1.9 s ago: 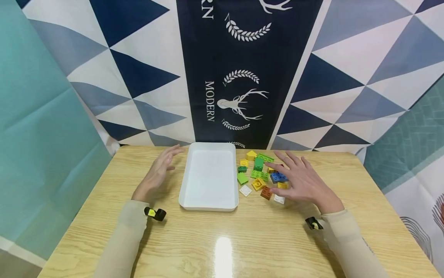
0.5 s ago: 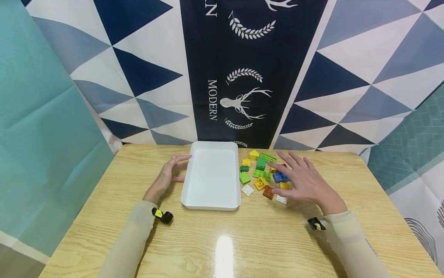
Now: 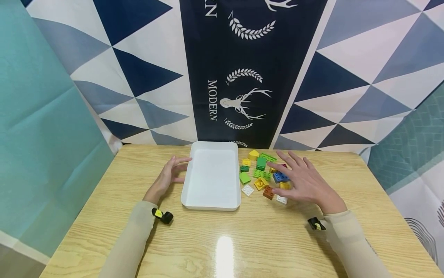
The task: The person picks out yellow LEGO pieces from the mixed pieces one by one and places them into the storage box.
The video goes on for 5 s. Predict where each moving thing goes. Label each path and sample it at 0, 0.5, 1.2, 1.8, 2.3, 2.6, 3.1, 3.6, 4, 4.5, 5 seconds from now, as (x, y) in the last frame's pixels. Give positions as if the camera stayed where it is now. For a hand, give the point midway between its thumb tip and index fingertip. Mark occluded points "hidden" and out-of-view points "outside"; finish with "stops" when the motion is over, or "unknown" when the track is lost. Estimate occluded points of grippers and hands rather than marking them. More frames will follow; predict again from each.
left hand: (191, 156) (192, 159) (196, 164) stops

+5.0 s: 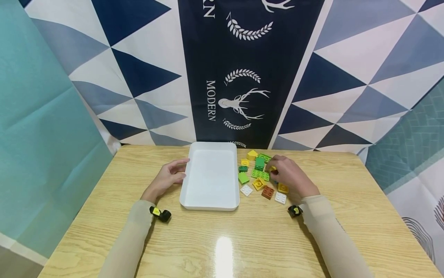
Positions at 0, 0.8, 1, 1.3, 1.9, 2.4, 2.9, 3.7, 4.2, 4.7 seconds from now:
yellow LEGO brick: (273, 168) (274, 168) (273, 169) (273, 168) (273, 166) (274, 166) (273, 164) (272, 158) (272, 154) (271, 154)
right hand: (275, 173) (276, 173) (276, 173) (275, 173) (275, 171) (276, 171) (275, 169) (274, 165) (277, 159) (275, 159)

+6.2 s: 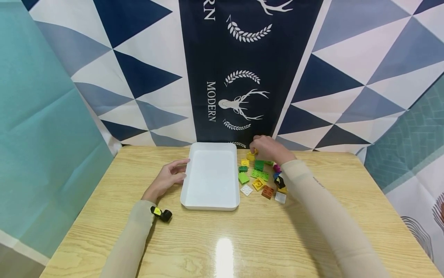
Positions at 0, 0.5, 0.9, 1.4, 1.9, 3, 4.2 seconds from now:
yellow LEGO brick: (255, 151) (249, 151) (242, 151) (235, 150) (225, 151) (219, 146) (219, 155)
right hand: (261, 157) (255, 157) (249, 155) (241, 155) (231, 154) (224, 149) (223, 160)

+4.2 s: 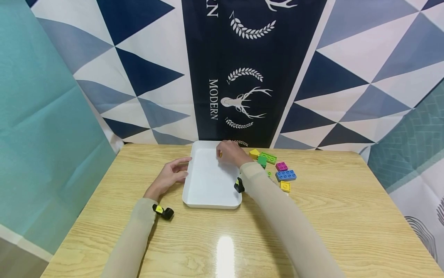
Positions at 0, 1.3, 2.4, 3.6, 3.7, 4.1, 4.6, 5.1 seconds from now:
right hand: (225, 159) (227, 160) (227, 154) (234, 151) (235, 150) (240, 150) (247, 148) (254, 149)

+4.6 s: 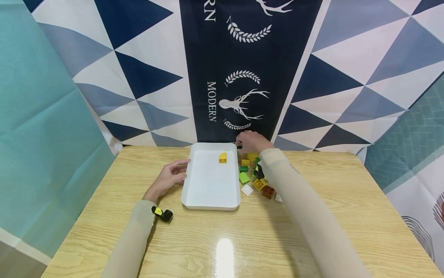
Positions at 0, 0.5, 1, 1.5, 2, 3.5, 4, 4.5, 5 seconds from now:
right hand: (246, 149) (252, 151) (252, 154) (253, 157) (253, 160) (254, 160) (255, 160) stops

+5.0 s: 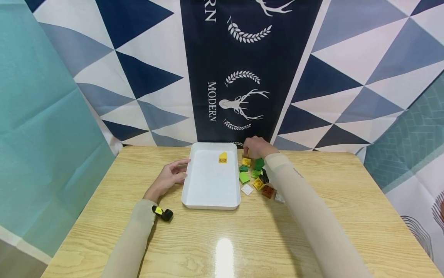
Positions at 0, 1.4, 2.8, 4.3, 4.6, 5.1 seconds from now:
right hand: (255, 156) (256, 151) (238, 155) (220, 164) stops

